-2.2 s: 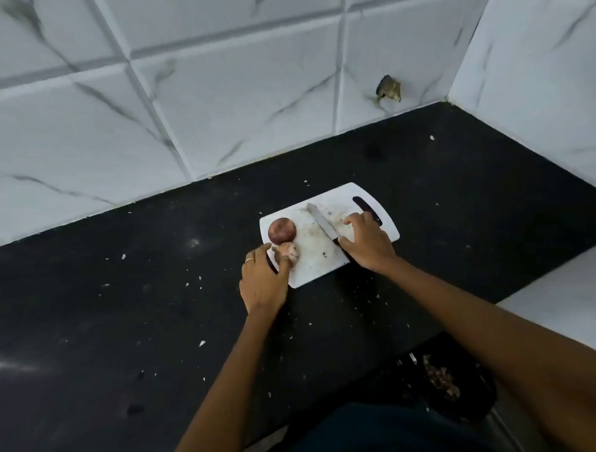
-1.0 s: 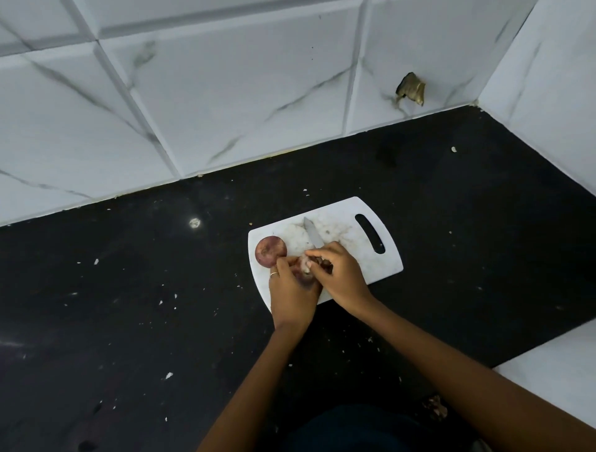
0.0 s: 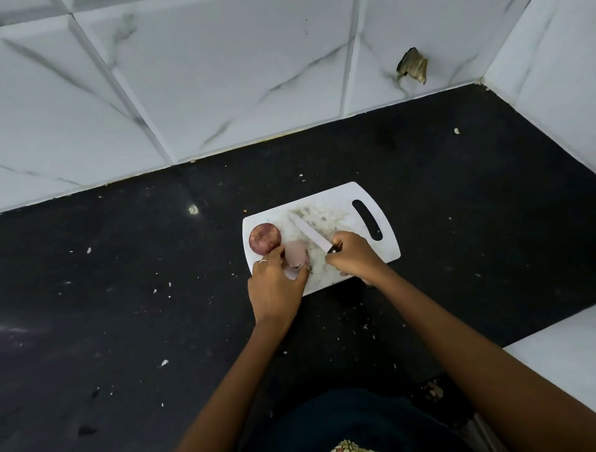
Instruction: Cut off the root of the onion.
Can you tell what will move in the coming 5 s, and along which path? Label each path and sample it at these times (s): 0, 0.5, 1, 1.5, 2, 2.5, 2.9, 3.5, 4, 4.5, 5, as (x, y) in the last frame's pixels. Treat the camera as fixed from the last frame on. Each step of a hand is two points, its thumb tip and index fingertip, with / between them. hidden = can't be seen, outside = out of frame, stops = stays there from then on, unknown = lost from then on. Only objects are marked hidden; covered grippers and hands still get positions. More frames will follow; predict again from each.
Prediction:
small pale pink onion: (295, 253) (310, 238) (309, 240) (308, 237) (309, 236) (310, 235) (310, 234) (314, 236) (321, 241) (326, 239) (321, 237)
black-handled kitchen knife: (327, 246) (338, 240) (324, 240) (326, 237) (326, 236) (331, 239) (328, 236) (335, 240) (338, 241) stops
left hand: (307, 259)/(284, 246) (319, 244)/(299, 225) (317, 246)/(300, 226) (319, 242)/(300, 224) (320, 236)/(303, 221) (319, 234)/(304, 220) (318, 233)/(303, 220) (322, 237)/(307, 224) (331, 253)/(311, 223) (329, 243)/(316, 228) (321, 241)/(314, 234)
right hand: (331, 257)/(332, 253) (339, 240)/(328, 226) (332, 249)/(322, 215) (336, 248)/(322, 215) (340, 255)/(324, 215) (347, 261)/(329, 219) (342, 254)/(323, 214) (351, 267)/(333, 223) (354, 262)/(334, 221) (356, 254)/(337, 222) (352, 252)/(334, 218)

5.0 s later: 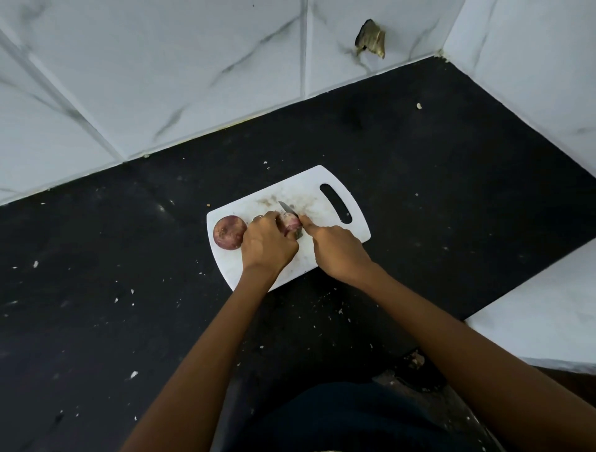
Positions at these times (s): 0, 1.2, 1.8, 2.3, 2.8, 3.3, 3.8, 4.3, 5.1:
small pale pink onion: (289, 226) (287, 234) (280, 230) (280, 231) (274, 242) (274, 238) (275, 231) (276, 239) (275, 245)
black-handled kitchen knife: (307, 226) (305, 236) (302, 235) (303, 241) (313, 233) (325, 226) (319, 225) (321, 226) (295, 223)
onion root and skin scraps: hidden hidden hidden hidden (304, 230) (304, 206) (294, 213) (287, 225) (287, 225)
left hand: (289, 230)/(281, 223) (289, 241)/(283, 219) (283, 237)/(274, 212) (282, 238)/(272, 215) (285, 249)/(262, 229) (289, 239)/(264, 217) (284, 212)/(287, 209) (271, 231)/(269, 221) (290, 243)/(267, 242)
right hand: (321, 238)/(300, 205) (316, 246)/(297, 214) (317, 252)/(294, 209) (317, 258)/(297, 215) (324, 243)/(309, 211) (326, 228)/(324, 231) (322, 233)/(316, 239) (316, 235)/(330, 245) (287, 236)/(279, 225)

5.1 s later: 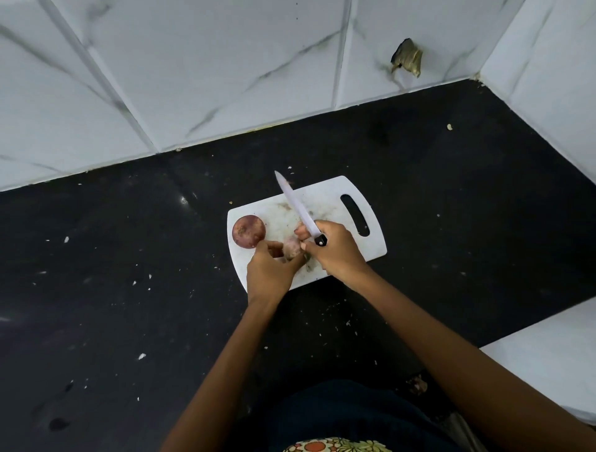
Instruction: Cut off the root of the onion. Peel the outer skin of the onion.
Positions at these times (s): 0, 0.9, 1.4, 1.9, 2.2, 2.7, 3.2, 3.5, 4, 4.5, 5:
small pale pink onion: (291, 249) (293, 242) (293, 242) (293, 242) (292, 241) (293, 240) (295, 240) (291, 242) (285, 253) (281, 256) (278, 257)
black-handled kitchen knife: (313, 229) (328, 249) (323, 252) (317, 245) (320, 252) (320, 253) (322, 257) (322, 263) (339, 244) (338, 240) (330, 242)
left hand: (306, 248)/(283, 245) (299, 251)/(285, 226) (297, 252)/(285, 230) (297, 253)/(286, 230) (297, 250)/(286, 229) (297, 247)/(287, 226) (298, 248)/(289, 227) (300, 253)/(285, 231) (298, 264)/(276, 240) stops
right hand: (303, 241)/(297, 229) (328, 248)/(321, 263) (328, 258)/(327, 262) (326, 256)/(323, 254) (332, 263)/(326, 259) (331, 262)/(325, 255) (333, 267)/(326, 261) (334, 276)/(328, 270) (335, 240)/(339, 255) (335, 243)/(346, 232) (303, 253)/(303, 250)

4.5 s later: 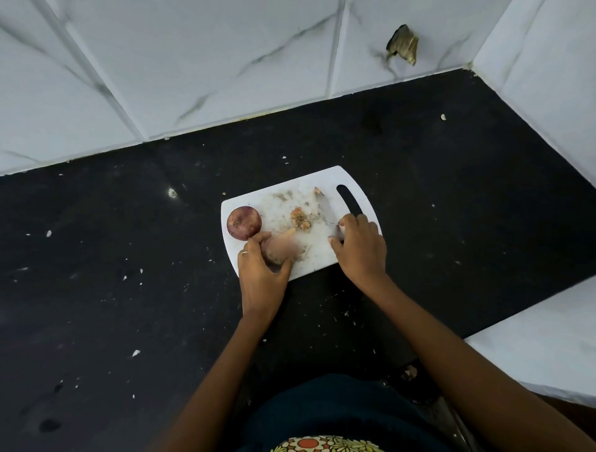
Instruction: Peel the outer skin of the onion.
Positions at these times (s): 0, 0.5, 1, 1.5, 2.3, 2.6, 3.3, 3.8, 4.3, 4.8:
small pale pink onion: (278, 248) (275, 248) (275, 249) (276, 248) (275, 248) (281, 255) (268, 262) (272, 261) (274, 270) (275, 273)
onion root and skin scraps: (301, 220) (301, 220) (301, 220) (299, 241) (303, 296) (307, 308) stops
left hand: (294, 255)/(269, 233) (294, 256)/(269, 233) (292, 259)/(268, 234) (289, 258)/(257, 237) (288, 256)/(257, 238) (296, 266)/(269, 244) (289, 272)/(265, 241) (287, 276)/(273, 247) (286, 293)/(279, 249) (282, 296)/(283, 250)
right hand: (333, 234)/(343, 222) (300, 244)/(300, 242) (314, 235)/(313, 237) (303, 235)/(295, 221) (307, 292)/(301, 293) (303, 250)/(307, 248) (278, 259)/(285, 254) (295, 245)/(297, 245) (305, 258)/(303, 261) (274, 282)/(279, 258)

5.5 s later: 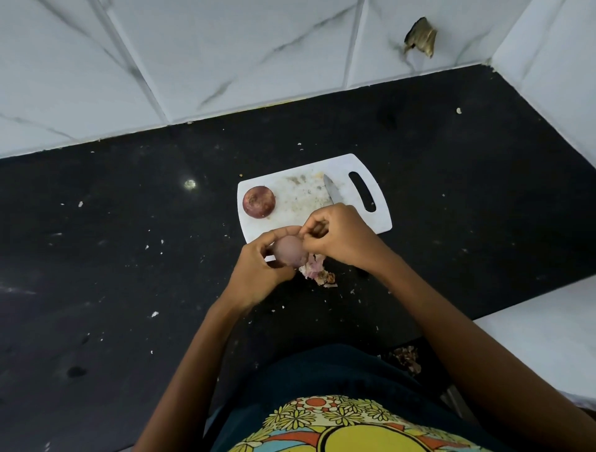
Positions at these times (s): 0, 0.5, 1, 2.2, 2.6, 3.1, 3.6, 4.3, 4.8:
small pale pink onion: (290, 250) (288, 252) (288, 254) (287, 247) (290, 248) (288, 245) (288, 248) (290, 242) (286, 234)
left hand: (293, 274)/(300, 232) (287, 277)/(299, 234) (291, 281)/(301, 237) (297, 267)/(296, 228) (297, 272)/(297, 231) (297, 268)/(294, 228) (296, 272)/(296, 231) (295, 262)/(291, 230) (285, 245)/(286, 232)
right hand: (303, 241)/(298, 237) (302, 243)/(298, 240) (301, 253)/(298, 246) (301, 236)/(300, 235) (319, 238)/(318, 236) (290, 258)/(293, 232) (302, 248)/(298, 237) (313, 242)/(318, 247) (303, 233)/(303, 224)

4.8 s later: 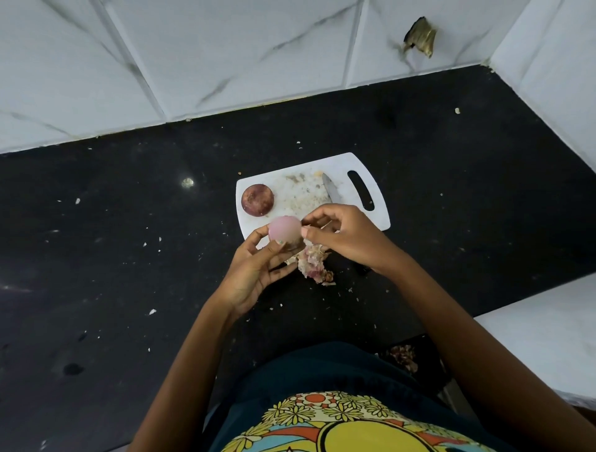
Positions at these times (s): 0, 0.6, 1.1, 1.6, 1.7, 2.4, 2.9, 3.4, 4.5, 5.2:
small pale pink onion: (285, 232) (288, 235) (287, 234) (286, 234) (286, 235) (284, 234) (290, 241) (289, 240) (285, 239) (294, 242)
left hand: (283, 243)/(285, 230) (294, 243)/(291, 231) (296, 242)/(289, 231) (294, 240)/(289, 231) (290, 241)/(288, 232) (289, 235)/(288, 228) (288, 247)/(292, 235) (293, 250)/(289, 229) (297, 252)/(292, 228) (286, 236)/(299, 227)
right hand: (302, 231)/(301, 222) (303, 228)/(298, 222) (291, 238)/(295, 226) (289, 236)/(297, 222) (289, 236)/(295, 224) (297, 222)/(301, 222) (328, 238)/(319, 238) (294, 246)/(296, 225) (296, 230)/(295, 226) (311, 210)/(310, 211)

